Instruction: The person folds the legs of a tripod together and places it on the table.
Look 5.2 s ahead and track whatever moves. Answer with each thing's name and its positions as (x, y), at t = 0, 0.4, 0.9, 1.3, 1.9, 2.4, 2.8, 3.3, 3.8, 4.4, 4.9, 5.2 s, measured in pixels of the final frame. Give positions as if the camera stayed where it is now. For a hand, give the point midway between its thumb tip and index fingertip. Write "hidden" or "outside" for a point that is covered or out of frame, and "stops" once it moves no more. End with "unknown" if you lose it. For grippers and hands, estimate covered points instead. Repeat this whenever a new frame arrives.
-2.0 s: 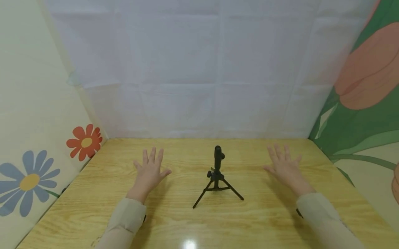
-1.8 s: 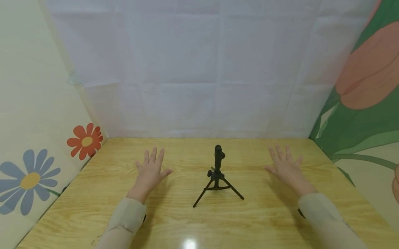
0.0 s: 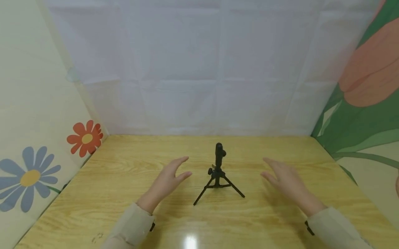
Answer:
left hand: (183, 165) (190, 164) (196, 164) (199, 163) (205, 161) (207, 157) (210, 155) (212, 154) (214, 152) (216, 152) stops
right hand: (256, 166) (253, 170) (247, 174) (242, 177) (236, 178) (233, 180) (231, 180) (230, 179) (226, 179) (223, 180) stops

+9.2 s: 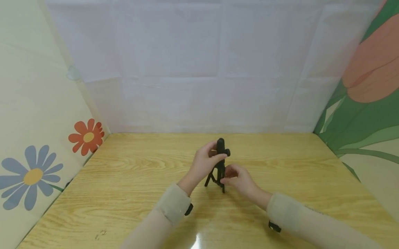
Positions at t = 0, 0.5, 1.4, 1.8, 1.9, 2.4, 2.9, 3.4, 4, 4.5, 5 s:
left hand: (220, 149) (219, 150) (219, 149) (219, 149) (219, 149) (217, 151) (216, 152) (217, 153) (209, 154) (204, 163) (210, 166)

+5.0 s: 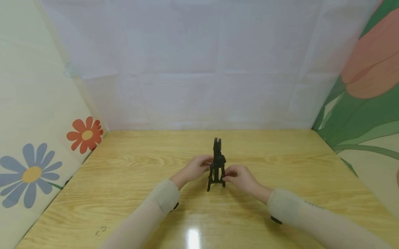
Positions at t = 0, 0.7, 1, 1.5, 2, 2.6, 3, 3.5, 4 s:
left hand: (209, 163) (208, 166) (204, 171) (205, 179) stops
right hand: (216, 178) (216, 178) (216, 178) (215, 179) (215, 183) (214, 184) (213, 183) (213, 186) (213, 186)

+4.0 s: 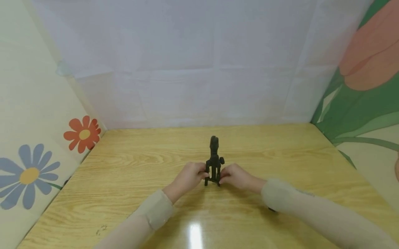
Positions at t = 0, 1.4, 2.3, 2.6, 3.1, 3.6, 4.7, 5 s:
right hand: (211, 182) (212, 177) (216, 169) (215, 172) (217, 175) (217, 176) stops

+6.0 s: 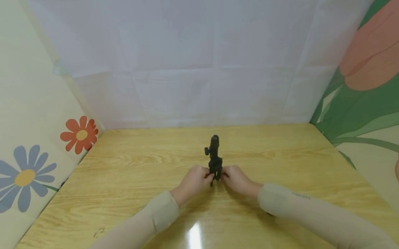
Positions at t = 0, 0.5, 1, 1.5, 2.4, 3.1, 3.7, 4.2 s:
left hand: (206, 179) (205, 177) (204, 173) (204, 170) (204, 172) (207, 182) (206, 183) (204, 182)
right hand: (212, 177) (214, 178) (219, 174) (215, 169) (214, 172) (216, 176) stops

